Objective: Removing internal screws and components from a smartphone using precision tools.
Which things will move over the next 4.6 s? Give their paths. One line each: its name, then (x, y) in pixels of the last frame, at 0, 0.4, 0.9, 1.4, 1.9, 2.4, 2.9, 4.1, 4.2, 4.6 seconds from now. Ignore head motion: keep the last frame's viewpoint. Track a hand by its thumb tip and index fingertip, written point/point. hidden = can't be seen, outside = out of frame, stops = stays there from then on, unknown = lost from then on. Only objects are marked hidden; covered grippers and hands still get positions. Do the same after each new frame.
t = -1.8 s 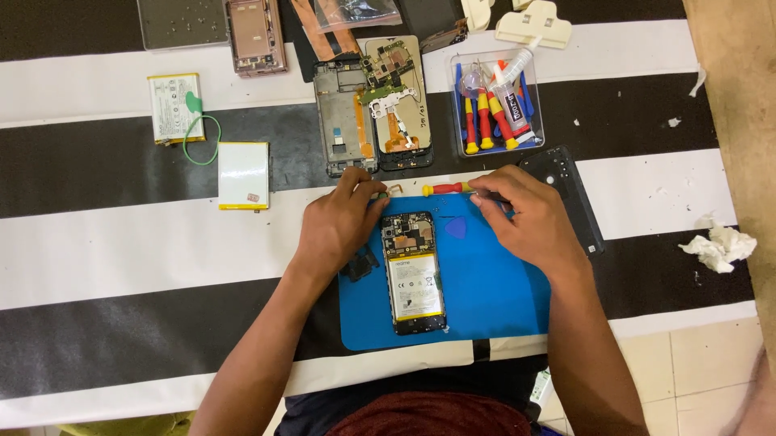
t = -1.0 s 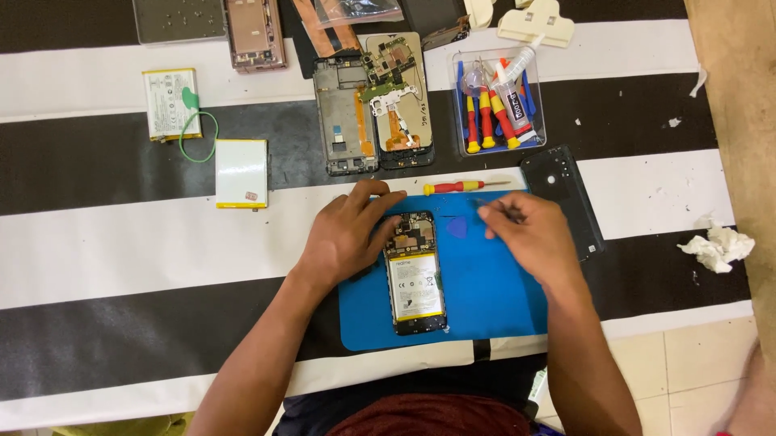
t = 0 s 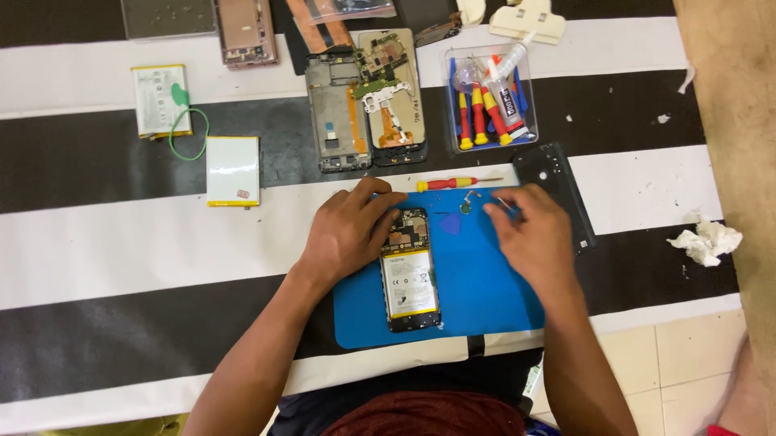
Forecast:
metal tweezers: (506, 207) (493, 199) (488, 220) (457, 206) (451, 207) (449, 205) (447, 205) (443, 208) (453, 208) (446, 211)
left hand: (397, 209)/(402, 199) (384, 203)/(393, 194) (408, 236)/(410, 211) (409, 259)/(410, 213) (409, 261)/(409, 212) (409, 261)/(408, 213) (410, 261)/(408, 212) (407, 264)/(406, 213) (405, 270)/(406, 214) (403, 271)/(407, 215)
right hand: (492, 205)/(495, 196) (481, 196)/(483, 191) (500, 206)/(472, 205) (444, 211)/(442, 206) (438, 210)/(437, 211) (436, 209)/(434, 212) (433, 207)/(433, 213) (434, 207)/(432, 209) (442, 207)/(440, 210) (434, 209)/(429, 212)

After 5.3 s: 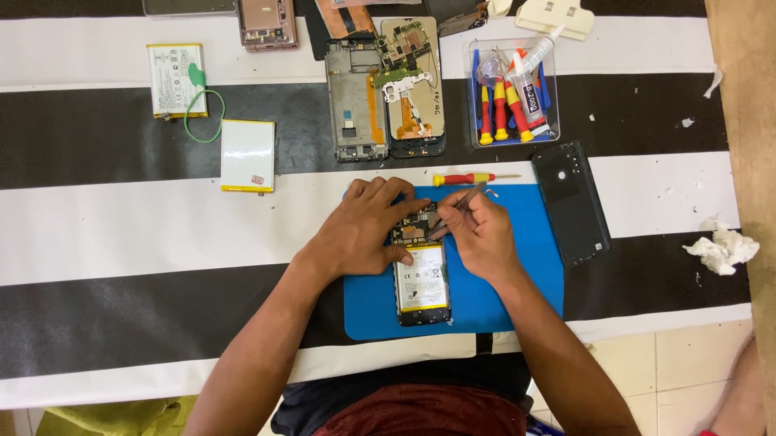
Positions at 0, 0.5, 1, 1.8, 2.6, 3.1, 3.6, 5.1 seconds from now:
metal tweezers: (457, 208) (470, 204) (465, 205) (469, 205) (462, 204) (461, 205) (462, 203) (442, 266)
left hand: (417, 266)/(422, 208) (417, 266)/(422, 209) (416, 266)/(423, 209) (417, 266)/(423, 209) (417, 265)/(424, 209) (418, 265)/(424, 209) (418, 266)/(423, 209) (404, 288)/(427, 208)
right hand: (447, 207)/(442, 211) (458, 201)/(454, 204) (453, 207)/(451, 210) (459, 203)/(456, 205) (453, 206)/(451, 207) (449, 208)/(447, 208) (449, 208)/(447, 210) (437, 275)/(445, 276)

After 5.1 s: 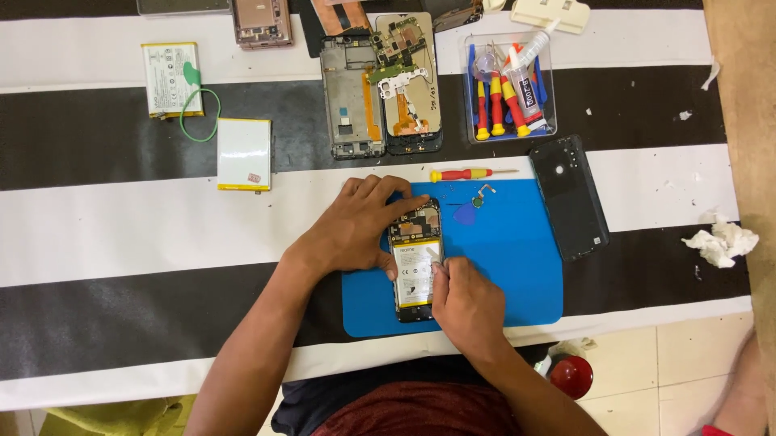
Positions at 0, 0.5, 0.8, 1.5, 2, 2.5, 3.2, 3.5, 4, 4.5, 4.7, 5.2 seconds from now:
metal tweezers: (440, 262) (441, 272) (432, 286) (495, 267) (493, 264) (495, 267) (539, 228) (469, 216) (457, 211) (451, 207) stops
white phone battery with yellow edges and printed label: (417, 272) (418, 273) (417, 276) (473, 263) stops
left hand: (402, 283)/(424, 203) (403, 284)/(423, 202) (405, 278)/(426, 198) (400, 287)/(424, 204) (401, 286)/(424, 203) (401, 288)/(422, 204) (416, 261)/(423, 204) (404, 244)/(422, 204) stops
right hand: (435, 271)/(443, 272) (436, 273)/(441, 277) (413, 289)/(429, 281) (471, 272)/(498, 246) (476, 272)/(489, 238) (475, 274)/(495, 239) (543, 227)/(503, 231) (472, 214)/(449, 217) (437, 230)/(433, 222) (434, 224)/(430, 214) stops

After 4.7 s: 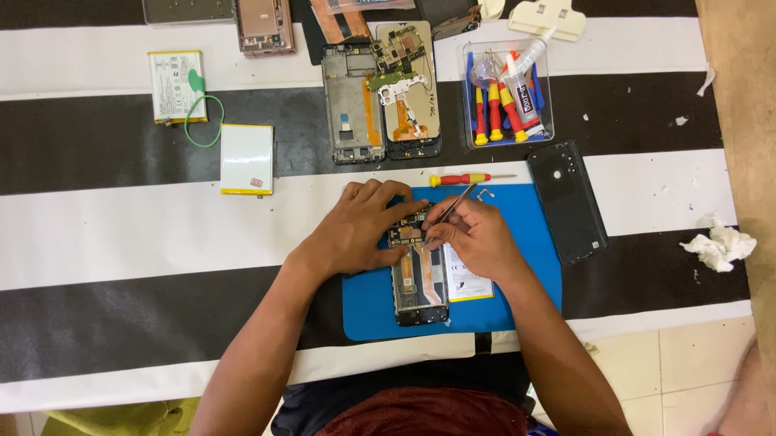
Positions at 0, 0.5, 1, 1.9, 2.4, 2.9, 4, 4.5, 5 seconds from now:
metal tweezers: (450, 211) (449, 207) (446, 203) (447, 202) (448, 203) (467, 196) (436, 215) stops
right hand: (431, 227)/(428, 219) (430, 224)/(429, 216) (425, 217)/(428, 211) (425, 215)/(428, 217) (426, 215)/(427, 218) (439, 205)/(441, 210) (415, 218)/(417, 216) stops

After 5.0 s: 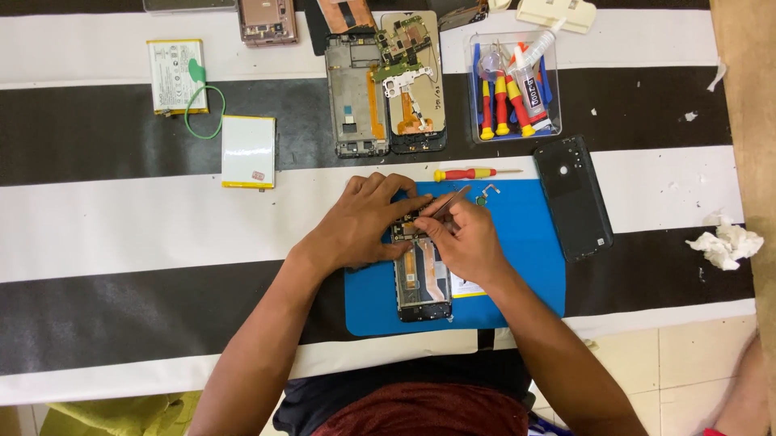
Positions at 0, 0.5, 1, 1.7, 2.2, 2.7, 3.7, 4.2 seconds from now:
metal tweezers: (441, 210) (441, 213) (442, 215) (441, 212) (449, 211) (511, 206) (461, 225) (433, 233)
left hand: (407, 247)/(423, 204) (406, 247)/(424, 204) (406, 247)/(424, 204) (407, 247)/(424, 204) (407, 247)/(424, 205) (410, 239)/(426, 204) (395, 243)/(425, 207) (385, 243)/(422, 204)
right hand: (420, 215)/(423, 214) (419, 222)/(422, 218) (415, 221)/(421, 225) (417, 221)/(423, 227) (425, 219)/(428, 223) (481, 209)/(479, 212) (434, 239)/(439, 227) (406, 242)/(414, 231)

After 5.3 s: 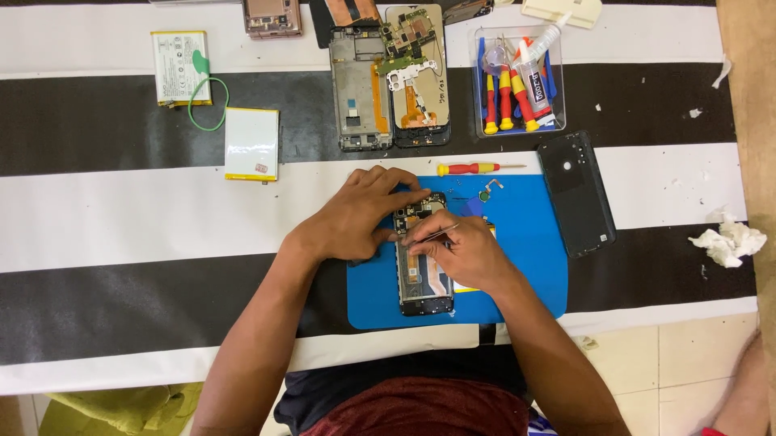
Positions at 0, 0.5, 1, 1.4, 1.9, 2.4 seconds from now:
metal tweezers: (433, 235) (448, 226) (434, 229) (429, 227) (484, 210) (504, 190)
left hand: (394, 236)/(425, 198) (393, 232)/(424, 201) (389, 232)/(424, 200) (388, 233)/(424, 199) (388, 233)/(423, 200) (378, 225)/(427, 196)
right hand: (411, 244)/(418, 236) (421, 240)/(429, 228) (411, 239)/(418, 228) (411, 236)/(416, 228) (458, 226)/(460, 213) (481, 199)/(487, 190)

